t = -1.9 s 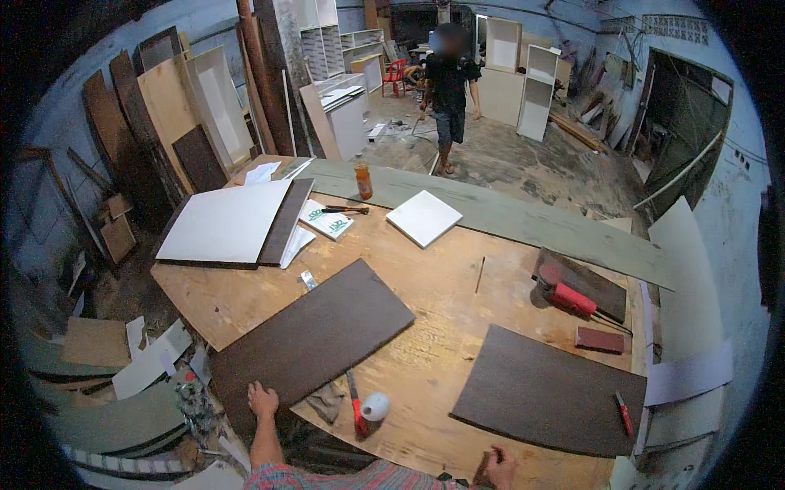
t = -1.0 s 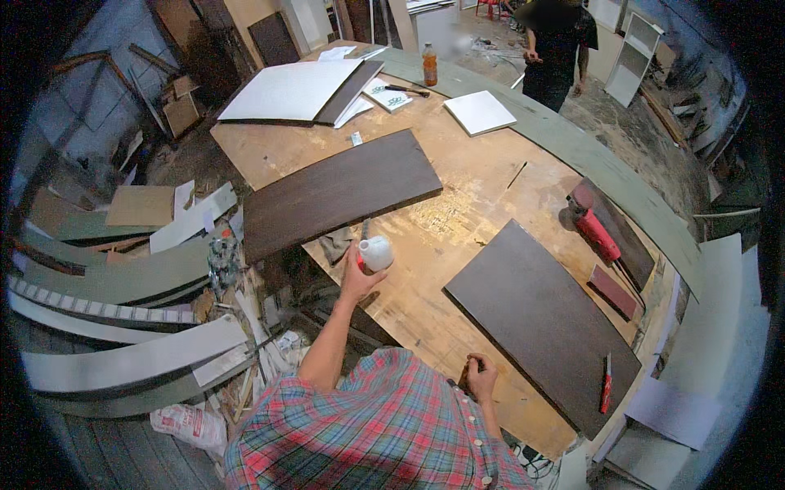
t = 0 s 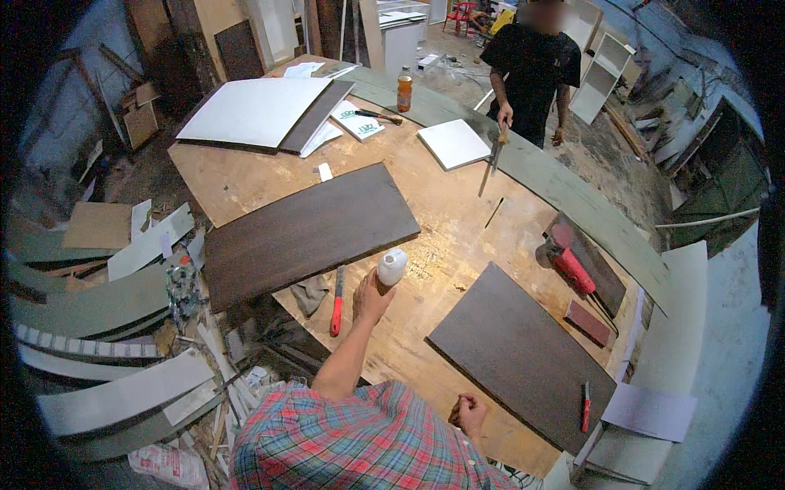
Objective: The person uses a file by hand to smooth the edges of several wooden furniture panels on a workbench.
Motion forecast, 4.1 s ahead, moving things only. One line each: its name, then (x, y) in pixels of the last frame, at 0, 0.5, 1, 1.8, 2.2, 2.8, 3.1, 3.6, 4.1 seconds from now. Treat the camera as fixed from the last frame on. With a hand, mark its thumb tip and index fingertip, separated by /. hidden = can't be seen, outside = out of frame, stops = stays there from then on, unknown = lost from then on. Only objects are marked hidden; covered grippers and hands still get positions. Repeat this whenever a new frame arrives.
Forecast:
red utility knife: (585, 407) (585, 407) (585, 407) (585, 407) (585, 402) (580, 424) (585, 450) (581, 455) (576, 455)
wide dark brown panel with white back: (525, 355) (525, 355) (525, 355) (525, 355) (525, 355) (520, 356) (519, 361) (516, 370) (508, 363)
left hand: (394, 287)/(378, 269) (341, 310)/(331, 307) (336, 310)/(323, 306) (345, 330)/(335, 332) (355, 331)/(351, 333) (429, 335)/(424, 327) (424, 330)/(424, 329) (411, 322)/(409, 323) (413, 328)/(407, 331)
right hand: (464, 399)/(460, 398) (457, 401)/(454, 399) (453, 397)/(450, 394) (502, 416)/(504, 410) (577, 417)/(594, 407) (573, 431)/(578, 429) (582, 448)/(585, 447) (576, 453)/(573, 452) (574, 452)/(568, 449)

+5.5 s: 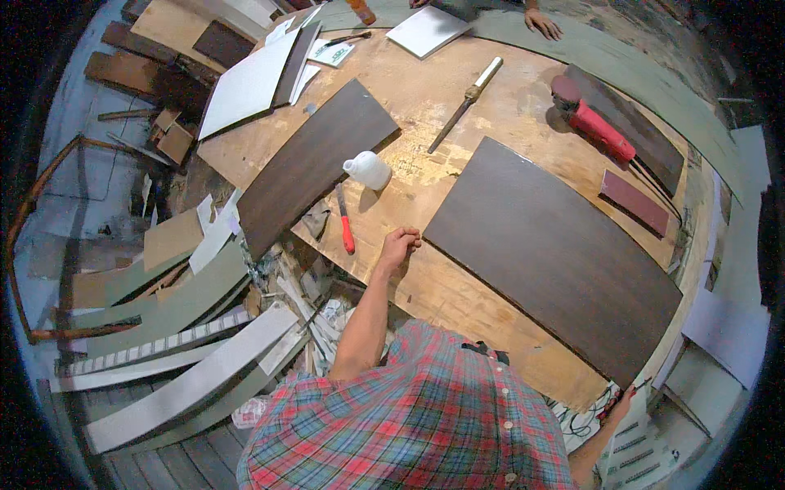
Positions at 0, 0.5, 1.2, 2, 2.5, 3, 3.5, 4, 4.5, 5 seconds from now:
red utility knife: (637, 388) (653, 382) (669, 353) hidden hidden outside (518, 469) (535, 449) (528, 426) (521, 418)
wide dark brown panel with white back: (554, 257) (561, 258) (566, 261) (530, 184) (552, 297) (549, 321) (532, 319) (492, 322) (477, 332) (462, 335)
left hand: (414, 236)/(420, 232) (431, 220)/(428, 216) (458, 185)/(451, 189) (467, 157)/(475, 173) (461, 157)/(472, 165) (449, 197)/(459, 181) (513, 241)/(448, 180) (500, 299)/(471, 254) (478, 358)/(469, 328) (450, 347)/(446, 328)
right hand: (634, 385)/(621, 391) (647, 377)/(643, 377) (665, 343)/(670, 344) (643, 342)/(648, 337) (577, 443)/(582, 440) outside/(547, 482) (534, 478)/(544, 463) (535, 436)/(527, 431) (527, 410)/(520, 413) (513, 407)/(510, 400)

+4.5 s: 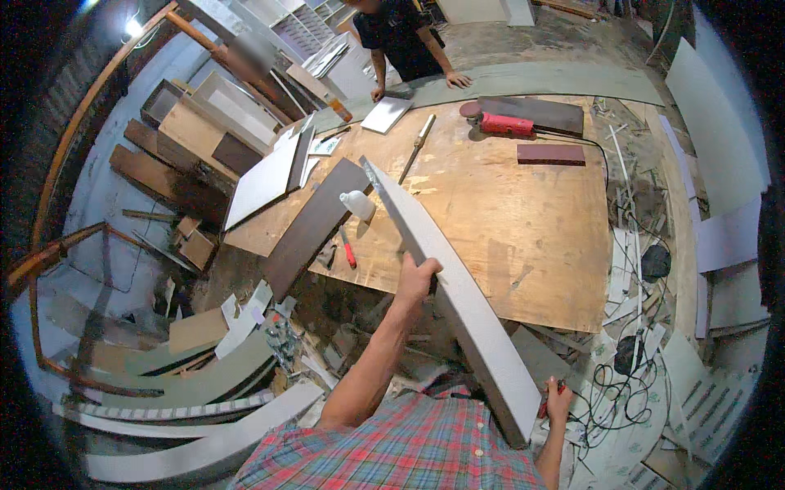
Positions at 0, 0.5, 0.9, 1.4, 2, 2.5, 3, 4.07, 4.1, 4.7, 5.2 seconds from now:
red utility knife: (558, 390) (543, 377) (563, 360) (558, 338) (517, 343) (523, 317) (559, 327) (552, 329) (552, 330) (553, 321) (557, 316)
wide dark brown panel with white back: (466, 306) (451, 307) (471, 279) (513, 164) (461, 283) (481, 277) (498, 272) (549, 277) (551, 281) stops
left hand: (438, 264)/(429, 254) (419, 272)/(413, 261) (424, 226)/(422, 217) (464, 166)/(474, 126) (398, 291)/(437, 267) (393, 249)/(428, 231) (407, 234)/(426, 220) (558, 274)/(559, 255) (557, 274)/(559, 255) (547, 278)/(556, 259) (552, 280)/(559, 259)
right hand: (552, 379)/(548, 389) (532, 374)/(529, 373) (550, 351)/(546, 351) (558, 323)/(555, 317) (539, 327)/(549, 313) (538, 301)/(548, 291) (551, 322)/(557, 320) (542, 340)/(556, 333) (541, 343)/(554, 336) (540, 341)/(552, 331) (544, 331)/(558, 327)

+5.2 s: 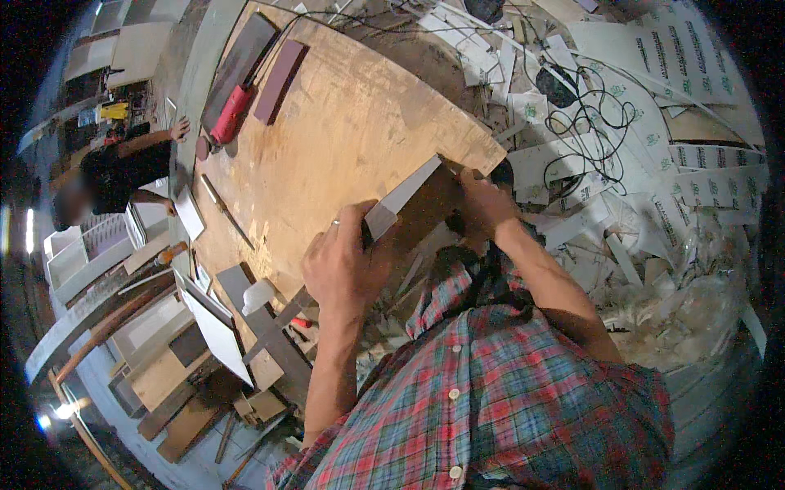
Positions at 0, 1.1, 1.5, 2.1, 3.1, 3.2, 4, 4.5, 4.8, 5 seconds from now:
red utility knife: (456, 175) (457, 174) (484, 199) (455, 135) (483, 133) (479, 127) (435, 47) (450, 62) (452, 80) (452, 88)
wide dark brown panel with white back: (392, 235) (391, 237) (383, 237) (336, 274) (317, 229) (308, 236) (355, 259) (366, 255) (309, 346) (311, 335)
left hand: (390, 228)/(367, 208) (387, 226)/(365, 207) (388, 217)/(363, 199) (388, 214)/(348, 189) (272, 320)/(270, 308) (262, 321)/(259, 309) (316, 360)/(324, 367) (330, 338)/(334, 345) (301, 320)/(302, 321) (275, 306)/(270, 297)
right hand: (462, 202)/(469, 180) (469, 193)/(465, 171) (494, 216)/(491, 197) (449, 155)/(443, 144) (465, 111)/(462, 111) (464, 107)/(463, 108) (434, 81)/(430, 68) (432, 64)/(436, 91) (396, 58)/(401, 87) (401, 58)/(403, 87)

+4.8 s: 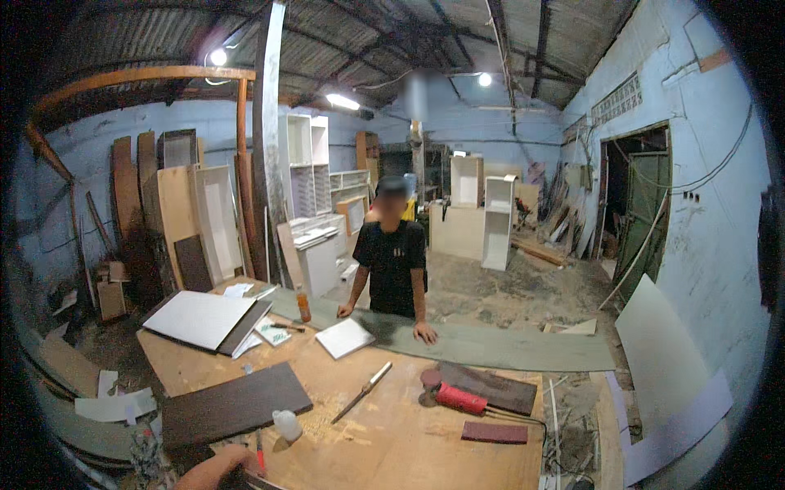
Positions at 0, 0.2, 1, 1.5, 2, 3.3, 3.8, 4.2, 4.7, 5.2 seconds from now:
wide dark brown panel with white back: (264, 484) outside outside outside outside outside outside outside outside outside
left hand: (275, 467)/(264, 460) (308, 458)/(304, 444) outside/(498, 484) outside/(521, 483) outside outside outside outside outside outside

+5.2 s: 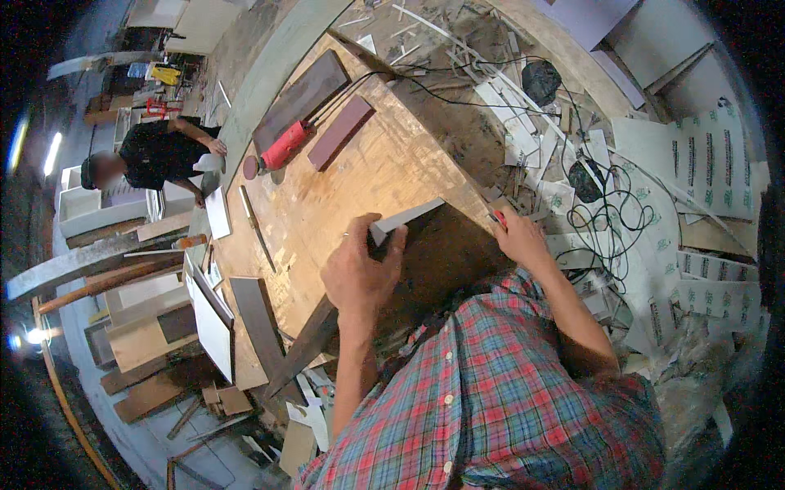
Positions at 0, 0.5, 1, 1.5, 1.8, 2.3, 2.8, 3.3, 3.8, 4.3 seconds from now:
red utility knife: (499, 218) (457, 188) (473, 188) (448, 220) (433, 235) (431, 239) (437, 217) (462, 195) (482, 183) (491, 185)
wide dark brown panel with white back: (411, 276) (373, 282) (378, 275) (318, 286) (295, 304) (293, 306) (303, 296) (329, 299) (332, 283) (368, 238)
left hand: (399, 233)/(373, 222) (377, 206)/(349, 190) (367, 200)/(341, 183) (250, 233)/(237, 238) (191, 261)/(187, 256) (188, 260)/(182, 254) (220, 251)/(216, 251) (378, 191)/(344, 189) (393, 213)/(375, 204) (274, 370)/(272, 363)
right hand: (496, 226)/(504, 218) (452, 200)/(452, 194) (468, 199)/(472, 195) (439, 219)/(427, 213) (422, 235)/(407, 230) (415, 251)/(406, 241) (419, 226)/(420, 221) (439, 186)/(432, 165) (469, 165)/(468, 153) (466, 181)/(479, 166)

